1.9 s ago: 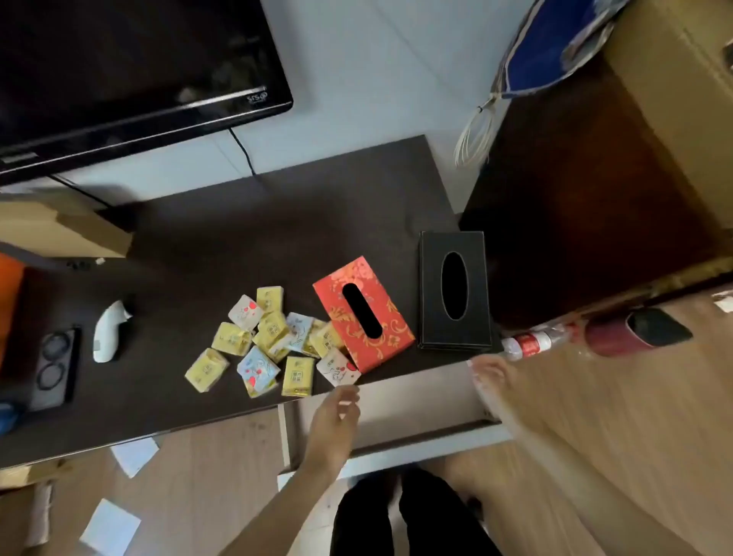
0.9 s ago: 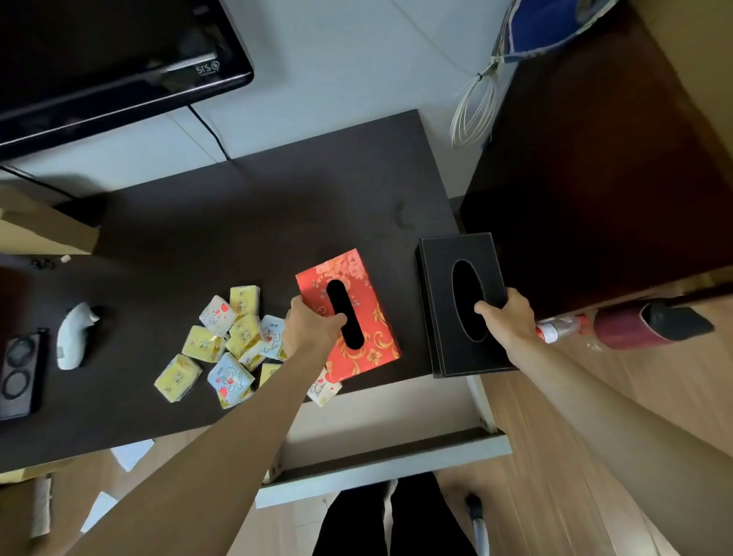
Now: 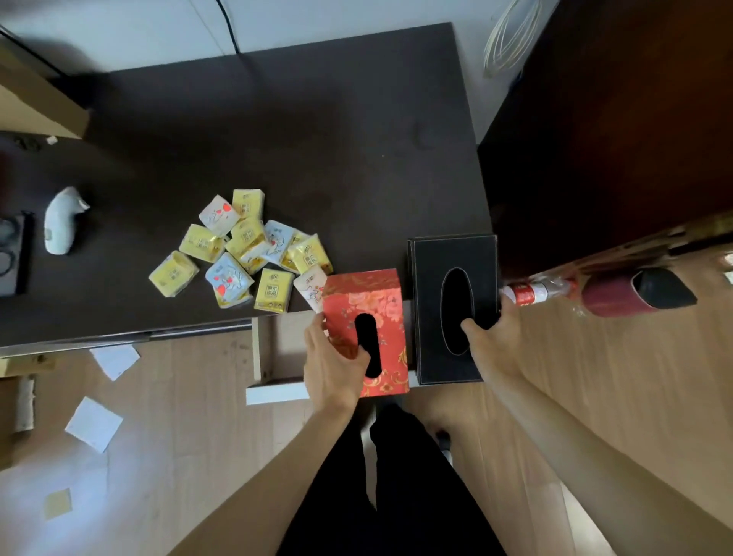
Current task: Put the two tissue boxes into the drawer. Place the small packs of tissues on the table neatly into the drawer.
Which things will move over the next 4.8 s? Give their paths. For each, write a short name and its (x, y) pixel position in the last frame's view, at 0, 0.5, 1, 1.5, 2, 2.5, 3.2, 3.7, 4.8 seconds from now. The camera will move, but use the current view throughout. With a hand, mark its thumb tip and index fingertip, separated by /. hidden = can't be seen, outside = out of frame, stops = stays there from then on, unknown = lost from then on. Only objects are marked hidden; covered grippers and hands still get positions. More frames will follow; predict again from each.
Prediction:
red floral tissue box: (366, 334) (370, 372) (376, 420) (351, 405) (349, 404) (352, 406) (384, 408) stops
black leather tissue box: (455, 310) (456, 338) (447, 393) (414, 384) (413, 386) (445, 384) (446, 389) (434, 341) (434, 341)
yellow tissue pack: (274, 290) (274, 290) (274, 290) (274, 290) (274, 290) (274, 290) (274, 290) (274, 290) (287, 301)
left hand: (367, 344)/(326, 316) (369, 392)/(335, 361) (371, 437)/(343, 415) (340, 413)/(324, 395) (342, 379)/(312, 342) (339, 383)/(326, 352) (376, 385)/(354, 348) (292, 357)/(289, 332) (298, 317)/(281, 281)
right hand: (464, 325)/(473, 300) (465, 352)/(472, 332) (457, 407)/(467, 374) (425, 394)/(438, 375) (416, 370)/(417, 315) (455, 372)/(446, 322) (448, 372)/(446, 321) (346, 301)/(349, 284) (301, 274)/(313, 232)

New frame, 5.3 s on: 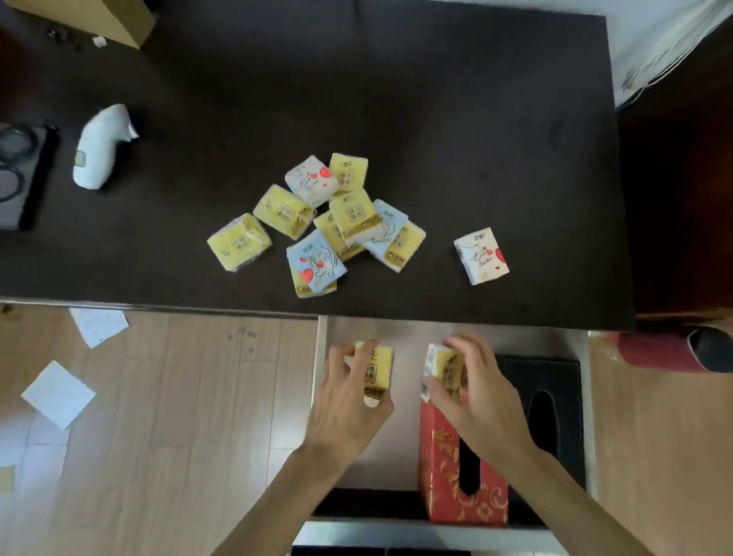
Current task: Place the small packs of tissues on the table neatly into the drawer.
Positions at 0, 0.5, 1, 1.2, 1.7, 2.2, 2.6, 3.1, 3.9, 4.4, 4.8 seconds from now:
yellow tissue pack: (373, 369) (371, 375) (373, 372) (372, 375) (375, 379) (372, 385) stops
yellow tissue pack: (443, 370) (403, 365) (401, 372) (399, 376) (399, 384) (403, 390) stops
yellow tissue pack: (239, 242) (239, 242) (239, 242) (239, 242) (239, 242) (239, 242) (256, 240) (264, 272) (413, 291) (416, 295) (409, 306)
yellow tissue pack: (401, 244) (401, 244) (401, 244) (401, 244) (401, 244) (401, 244) (396, 246) (420, 280) (477, 324) (471, 316) (470, 316)
left hand: (388, 396)/(377, 338) (385, 395)/(368, 355) (373, 390)/(377, 345) (377, 392)/(385, 346) (379, 400)/(384, 359) (375, 387)/(377, 361) (271, 271)/(259, 251) (275, 308)/(263, 280) (394, 327)/(427, 281) (426, 315)/(401, 302) (421, 328)/(411, 321)
right hand: (426, 381)/(443, 341) (391, 381)/(403, 342) (408, 387)/(399, 355) (407, 391)/(395, 360) (406, 399)/(394, 361) (404, 363)/(404, 357) (379, 271)/(395, 245) (415, 311)/(419, 289) (468, 356)/(485, 330) (466, 351)/(479, 321) (464, 351)/(472, 327)

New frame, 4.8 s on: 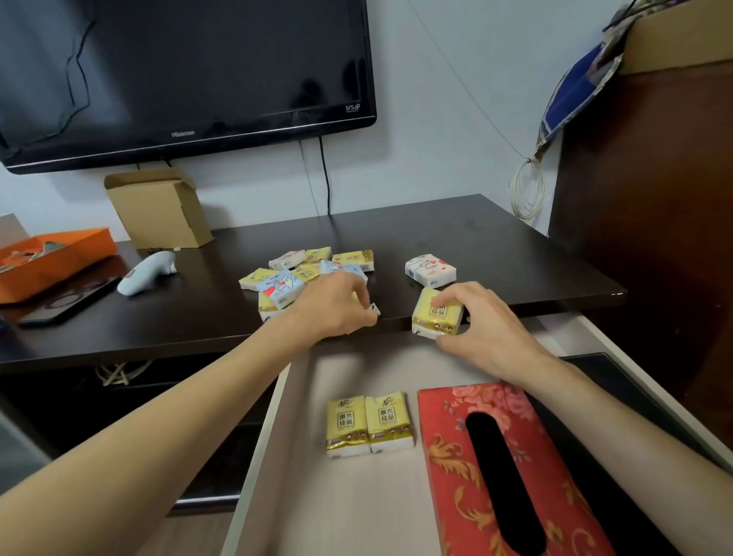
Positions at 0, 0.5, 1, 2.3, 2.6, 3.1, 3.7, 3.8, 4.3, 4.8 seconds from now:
yellow tissue pack: (370, 312) (338, 502) (326, 518) (348, 493) stops
yellow tissue pack: (438, 313) (385, 442) (393, 504) (404, 488) stops
yellow tissue pack: (353, 260) (353, 260) (353, 260) (353, 260) (353, 260) (369, 240) (395, 283) (394, 283) (397, 279) outside
yellow tissue pack: (270, 307) (270, 307) (270, 307) (270, 307) (270, 307) (270, 307) (282, 292) (282, 299) (287, 314) outside
blue cartoon tissue pack: (281, 288) (281, 288) (281, 288) (281, 288) (286, 286) (343, 309) (360, 303) stops
left hand: (378, 310)/(368, 307) (353, 538)/(357, 476) (325, 526)/(337, 460) (318, 367)/(316, 355) (296, 296)/(285, 274) (349, 321)/(342, 288) (302, 304)/(290, 286) (292, 321)/(285, 298) (290, 332)/(282, 312) outside/(348, 552)
right hand: (440, 340)/(433, 303) (393, 483)/(378, 427) (379, 501)/(372, 431) (369, 359)/(368, 342) (377, 254)/(359, 252) (372, 252)/(381, 235) (392, 300)/(391, 284) (390, 302)/(385, 285) (383, 302)/(393, 270) outside/(378, 539)

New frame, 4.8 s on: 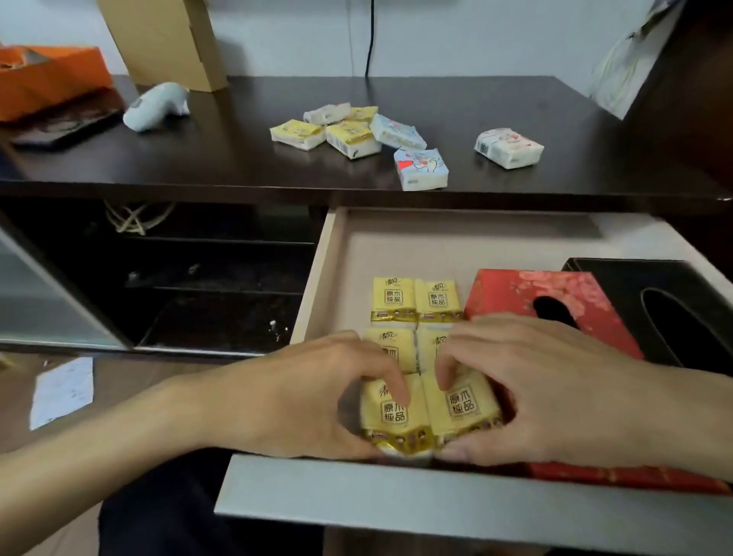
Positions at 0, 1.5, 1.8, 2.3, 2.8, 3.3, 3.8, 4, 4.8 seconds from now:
yellow tissue pack: (460, 407) (456, 428) stops
blue cartoon tissue pack: (420, 169) (420, 169) (420, 169) (424, 167) (471, 180) (486, 183) (480, 203) (461, 245) (448, 297)
blue cartoon tissue pack: (397, 132) (397, 132) (397, 132) (400, 132) (421, 153) (413, 183) (408, 186) (387, 244) (396, 295)
left hand: (393, 457)/(410, 399) (390, 322)/(401, 298) (389, 263)/(395, 256) (381, 137)/(392, 111) (432, 165)/(414, 155) (413, 202)/(416, 160) (409, 211)/(411, 175) (383, 281)/(401, 226) (401, 329)/(419, 264)
right hand: (446, 466)/(446, 392) (433, 291)/(432, 304) (446, 223)/(436, 237) (426, 189)/(423, 161) (468, 204)/(472, 168) (475, 214)/(483, 173) (470, 235)/(473, 194) (457, 274)/(457, 229) (433, 316)/(431, 259)

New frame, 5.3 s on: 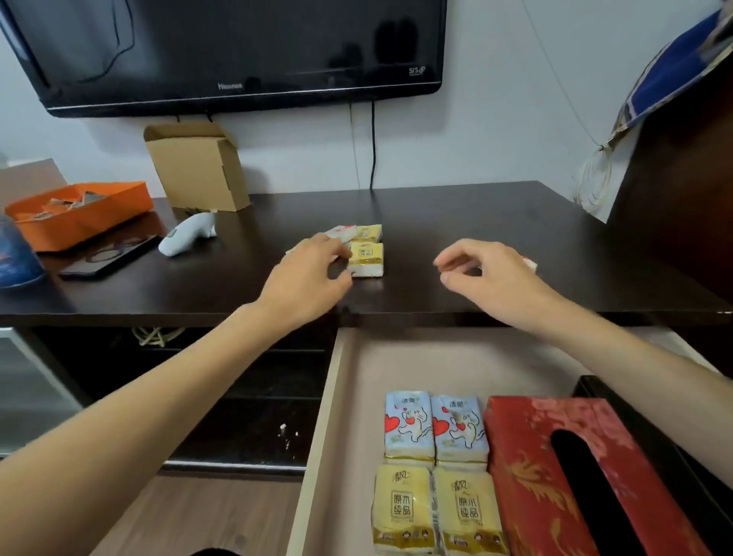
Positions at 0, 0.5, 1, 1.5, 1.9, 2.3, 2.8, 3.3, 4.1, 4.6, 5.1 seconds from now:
yellow tissue pack: (293, 249) (322, 257) (344, 294) (399, 480) (405, 499) (405, 501) (406, 491) stops
yellow tissue pack: (365, 258) (366, 257) (396, 284) (469, 455) (467, 490) (469, 497) stops
white tissue pack with hearts: (528, 265) (528, 265) (528, 265) (528, 265) (528, 265) (528, 265) (494, 263) (449, 267) (437, 276) (459, 366) outside
white tissue pack with hearts: (340, 233) (340, 233) (340, 233) (340, 233) (340, 233) (340, 233) (340, 233) (334, 247) (369, 298) (386, 366) outside
left hand: (348, 271)/(350, 255) (334, 265)/(315, 264) (344, 312)/(334, 293) (398, 528)/(410, 453) (414, 548)/(422, 479) (422, 542)/(424, 482) (348, 273)/(349, 249) (340, 255)/(330, 251) (379, 319)/(368, 282) (399, 400)/(400, 341) outside/(445, 534)
right hand: (446, 277)/(435, 271) (367, 274)/(367, 254) (388, 306)/(400, 276) (468, 527)/(466, 432) (462, 549)/(464, 474) (446, 538)/(463, 485) (485, 281)/(479, 257) (462, 279)/(448, 274) (446, 296)/(439, 273) (473, 416)/(454, 337) outside

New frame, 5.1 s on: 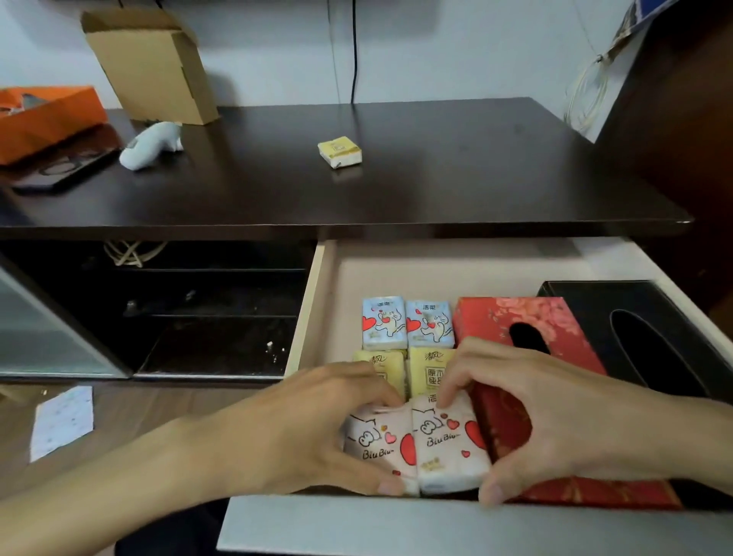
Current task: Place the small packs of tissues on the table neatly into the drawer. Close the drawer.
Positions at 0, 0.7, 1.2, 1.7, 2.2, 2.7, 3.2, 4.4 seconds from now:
drawer with silver front: (487, 390) (487, 390) (487, 390) (487, 390) (487, 390) (487, 390) (487, 390) (491, 302)
yellow tissue pack: (340, 151) (340, 151) (339, 148) (352, 171) (417, 228) (375, 363) (380, 376) (389, 284)
white tissue pack with hearts: (449, 443) (452, 458) (449, 448) stops
left hand: (405, 490)/(411, 403) (393, 468)/(408, 420) (328, 284)/(334, 280) (333, 284)/(340, 274) (385, 334)/(388, 305) (306, 324)/(316, 305) (293, 367)/(308, 339) (396, 368)/(381, 333)
right hand: (492, 526)/(446, 441) (442, 425)/(442, 432) (358, 161)/(346, 149) (349, 181)/(349, 168) (395, 240)/(410, 209) (355, 407)/(371, 350) (363, 396)/(376, 366) (559, 387)/(589, 318)

